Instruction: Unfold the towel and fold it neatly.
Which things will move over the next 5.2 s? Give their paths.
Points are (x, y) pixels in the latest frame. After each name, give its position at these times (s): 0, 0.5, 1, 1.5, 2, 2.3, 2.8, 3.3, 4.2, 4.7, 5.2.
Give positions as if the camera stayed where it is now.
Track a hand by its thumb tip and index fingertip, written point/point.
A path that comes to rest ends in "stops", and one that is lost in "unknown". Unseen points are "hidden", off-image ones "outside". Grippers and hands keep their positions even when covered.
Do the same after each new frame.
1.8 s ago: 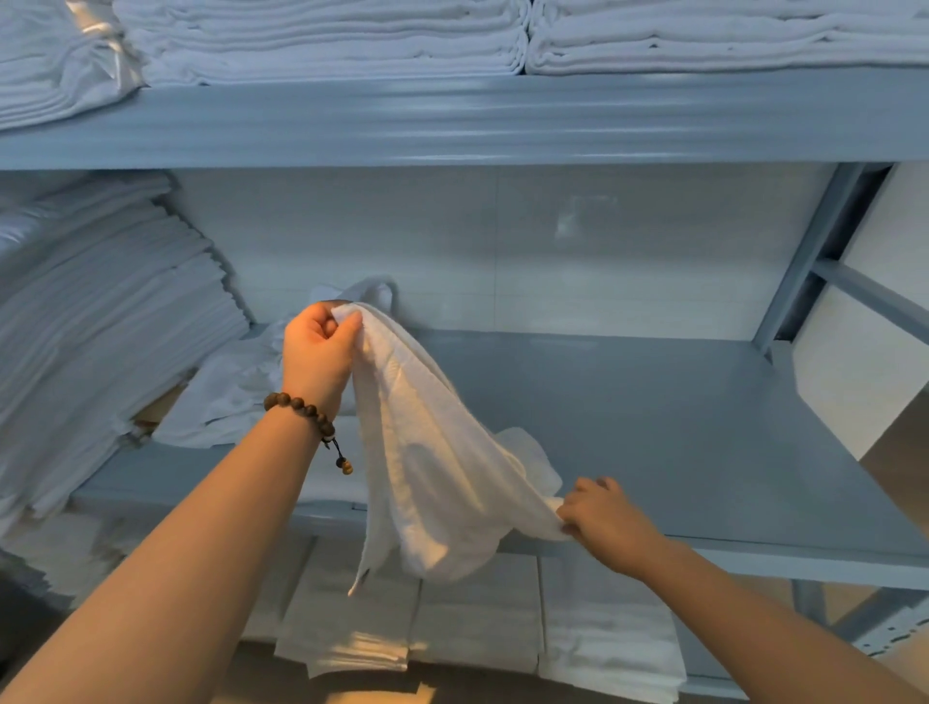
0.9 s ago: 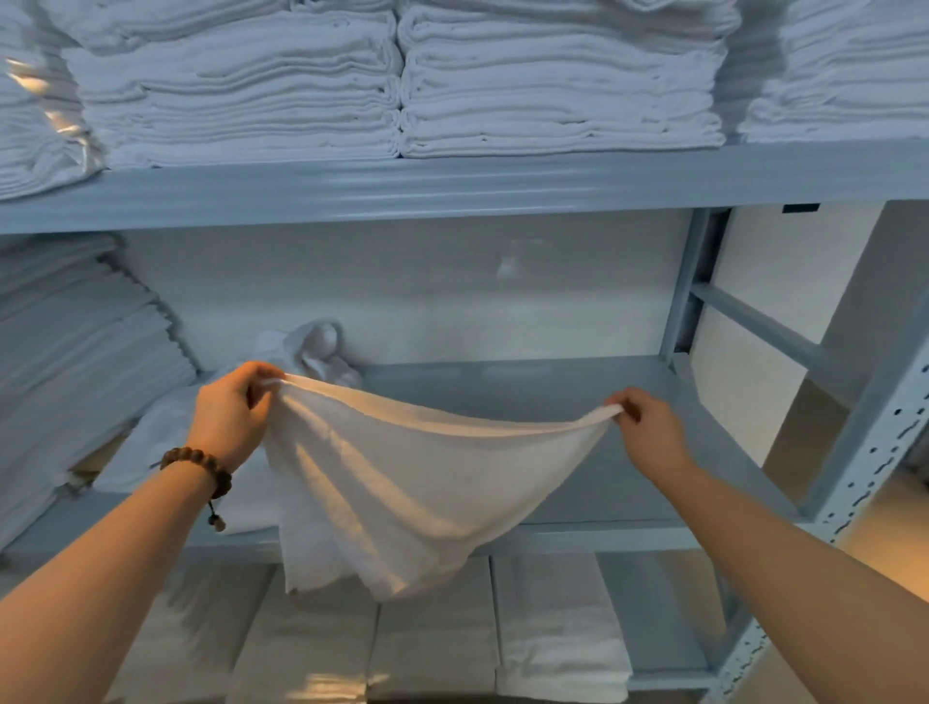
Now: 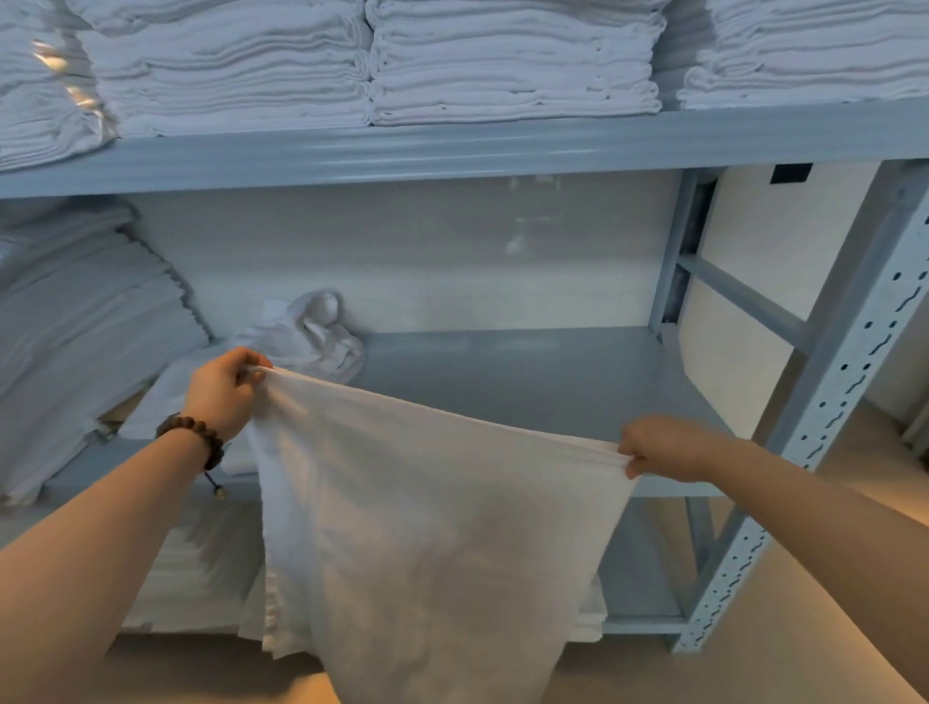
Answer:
white towel: (436, 537) (456, 476) (487, 483) (488, 484) (510, 455) (509, 445) (514, 473) (516, 459) (512, 436) (525, 431) (523, 435)
left hand: (254, 376)/(267, 371) (288, 377)/(298, 378) (297, 388)/(307, 384) (321, 394)/(331, 392) (342, 375)/(354, 369) (374, 364)/(383, 356) (437, 407)/(416, 396) (483, 435)/(468, 416) (494, 403)/(476, 392) (495, 416)/(491, 393) (484, 401)/(477, 376)
right hand: (623, 468)/(632, 462) (636, 429)/(644, 433) (645, 390)/(653, 395) (659, 389)/(675, 396) (672, 378)/(668, 375) (646, 362)/(642, 362) (594, 405)/(608, 394) (548, 434)/(552, 410) (526, 392)/(533, 375) (532, 404)/(538, 395) (535, 427)/(555, 419)

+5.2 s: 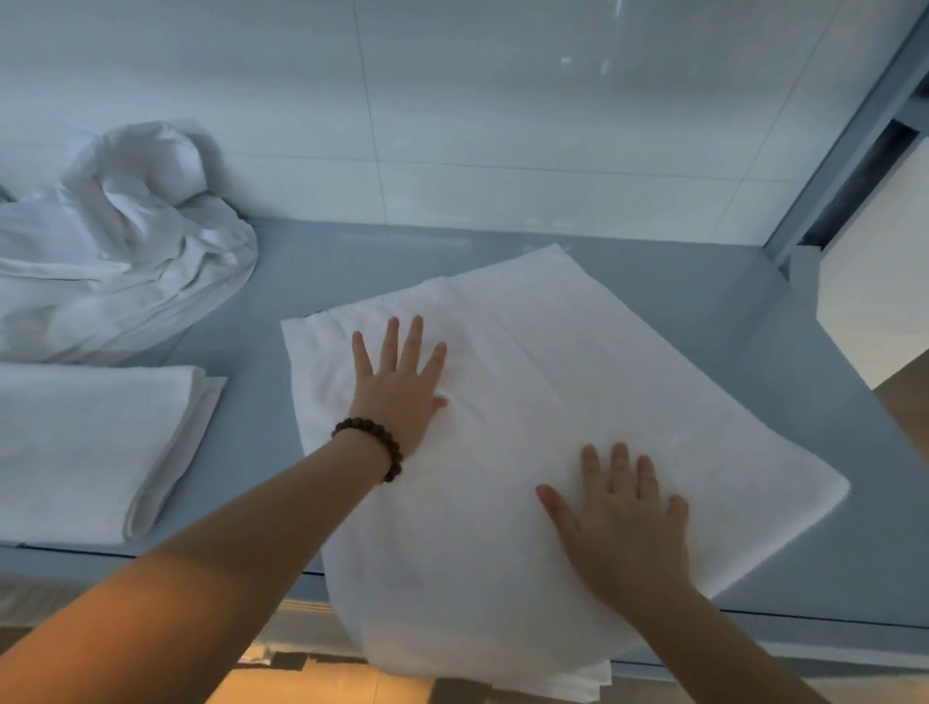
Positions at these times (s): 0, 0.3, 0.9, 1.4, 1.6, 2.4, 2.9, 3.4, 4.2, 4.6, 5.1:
white towel: (523, 450) (532, 445) (537, 438) (527, 410) (528, 412) (520, 450) stops
left hand: (450, 389)/(442, 334) (500, 442)/(476, 387) (526, 486)/(498, 421) (432, 465)/(406, 407) (421, 436)/(389, 398) (503, 472)/(484, 411) (479, 426)/(448, 368) (484, 444)/(448, 379) (480, 439)/(446, 381) (483, 439)/(448, 381) (488, 421)/(448, 368)
right hand: (552, 483)/(592, 446) (594, 435)/(594, 392) (542, 482)/(557, 427) (584, 479)/(606, 428) (603, 454)/(635, 422) (602, 352)/(614, 323) (504, 330)/(503, 301) (380, 334)/(367, 310) (556, 373)/(554, 340) (565, 455)/(566, 409) (573, 460)/(587, 414)

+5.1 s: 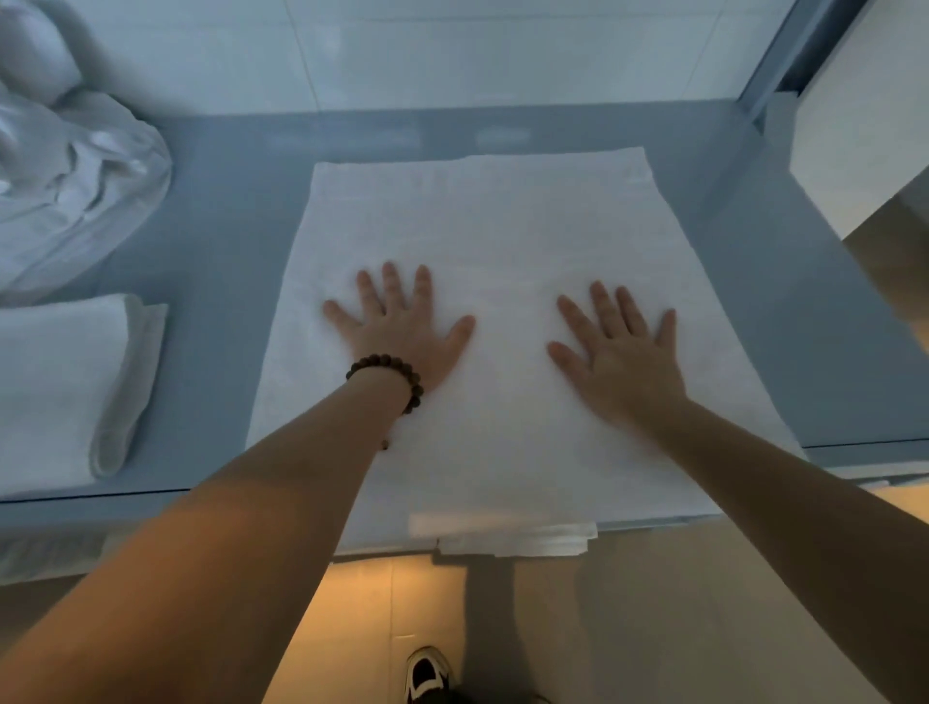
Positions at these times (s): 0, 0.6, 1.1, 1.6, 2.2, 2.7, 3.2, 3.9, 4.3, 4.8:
white towel: (501, 337) (498, 312) (501, 306) (511, 289) (511, 289) (529, 328) (576, 423) (551, 375) (519, 353) (509, 357)
left hand: (466, 314)/(416, 266) (473, 387)/(453, 331) (503, 442)/(473, 378) (440, 404)/(413, 346) (418, 492)/(375, 403) (294, 553)/(346, 493) (220, 575)/(223, 538) (207, 214)/(193, 221) (341, 242)/(340, 246) (451, 282)/(442, 243)
right hand: (557, 341)/(567, 295) (535, 372)/(539, 323) (518, 423)/(518, 371) (609, 388)/(620, 335) (634, 488)/(644, 414) (740, 483)/(718, 459) outside/(919, 474) (889, 208)/(880, 204) (655, 237)/(653, 238) (582, 266)/(576, 248)

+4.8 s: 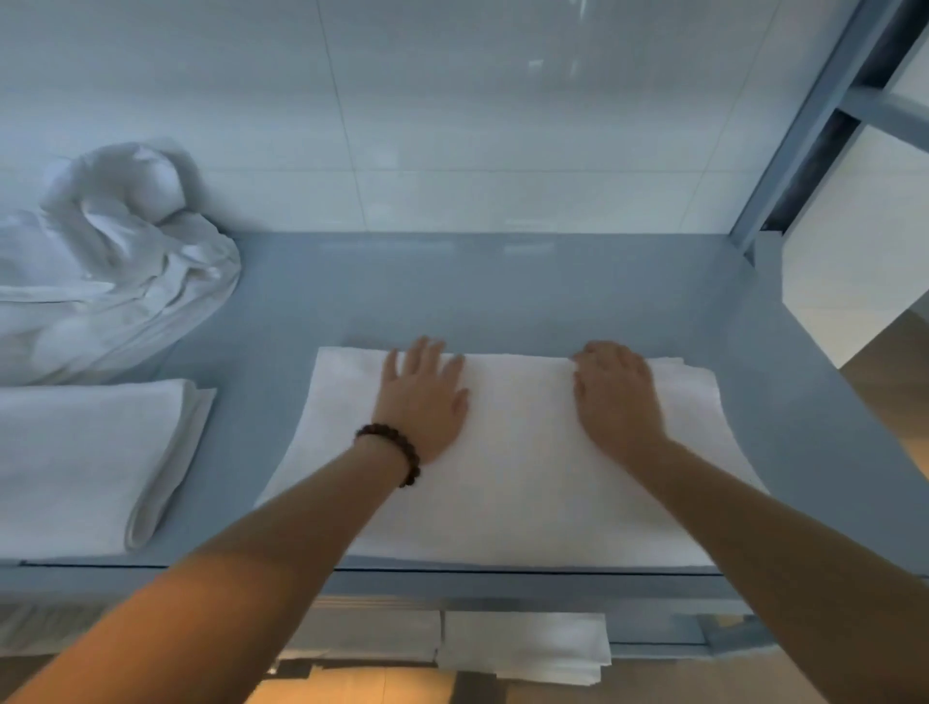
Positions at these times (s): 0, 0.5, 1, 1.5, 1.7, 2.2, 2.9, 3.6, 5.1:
white towel: (511, 457) (510, 452) (510, 452) (507, 457) (512, 444) (518, 422) (475, 411) (457, 384) (463, 385)
left hand: (462, 385)/(457, 349) (446, 392)/(416, 356) (476, 443)/(445, 386) (415, 502)/(377, 445) (407, 478)/(380, 423) (411, 407)/(394, 366) (442, 414)/(424, 373) (492, 510)/(454, 436) (561, 531)/(539, 460)
right hand: (581, 377)/(577, 359) (582, 394)/(593, 360) (568, 430)/(577, 386) (558, 480)/(562, 424) (575, 467)/(578, 412) (535, 449)/(538, 394) (499, 437)/(502, 390) (518, 404)/(512, 371) (564, 479)/(577, 507)

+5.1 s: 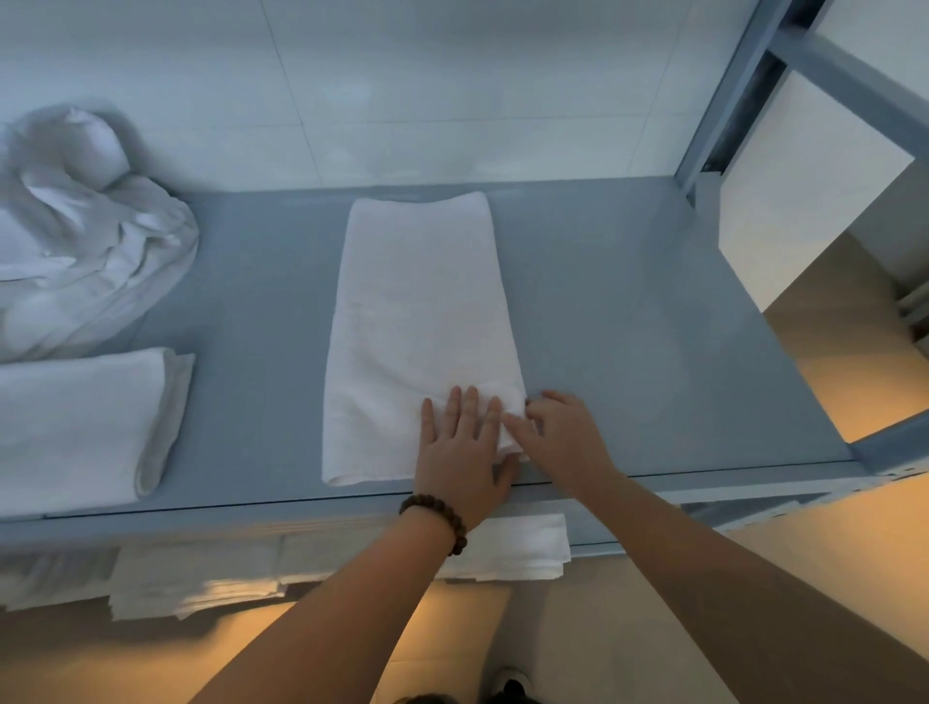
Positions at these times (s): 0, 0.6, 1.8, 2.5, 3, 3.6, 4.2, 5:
white towel: (424, 337) (426, 336) (404, 356) (405, 356) (410, 360) (409, 364) (417, 379) (415, 378)
left hand: (511, 453)/(492, 397) (342, 447)/(369, 391) (439, 502)/(434, 443) (448, 500)/(468, 439) (464, 412)/(436, 361) (462, 401)/(438, 367) (475, 395)/(454, 346) (478, 394)/(457, 344)
right hand: (512, 411)/(525, 433) (527, 410)/(532, 407) (479, 374)/(489, 362) (486, 338)/(499, 358) (482, 298)/(502, 310) (489, 274)/(503, 294) (523, 251)/(526, 237) (525, 229)/(538, 224)

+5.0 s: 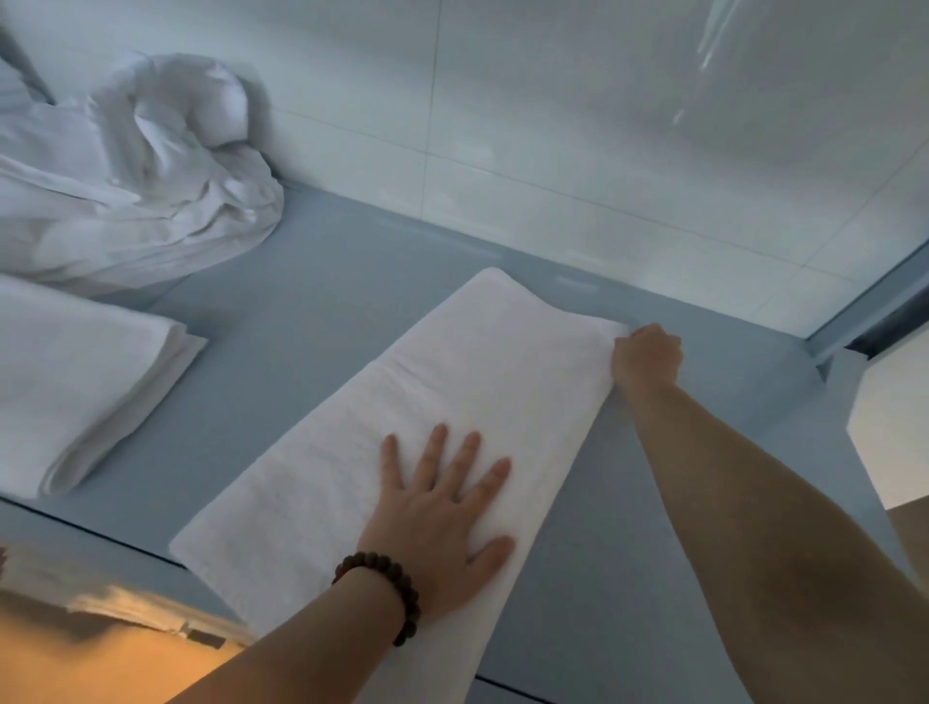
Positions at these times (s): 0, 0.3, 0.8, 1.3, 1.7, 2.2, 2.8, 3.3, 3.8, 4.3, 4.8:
white towel: (436, 464) (436, 469) (442, 463) (447, 473) (444, 472) (448, 481) (462, 483) (447, 520) (451, 519) (450, 519) (415, 550)
left hand: (509, 531)/(504, 450) (508, 536)/(503, 452) (453, 528)/(479, 457) (381, 437)/(352, 374) (381, 436)/(352, 375) (383, 441)/(353, 380) (377, 475)/(382, 409) (285, 604)/(338, 496) (209, 614)/(292, 548) (191, 610)/(272, 565) (216, 531)/(195, 549)
right hand: (624, 340)/(639, 340) (505, 400)/(497, 364) (504, 408)/(513, 369) (521, 379)/(534, 346) (466, 455)/(469, 403) (517, 479)/(526, 427) (410, 541)/(431, 476) (441, 665)/(413, 586) outside/(427, 662) outside/(435, 648) outside

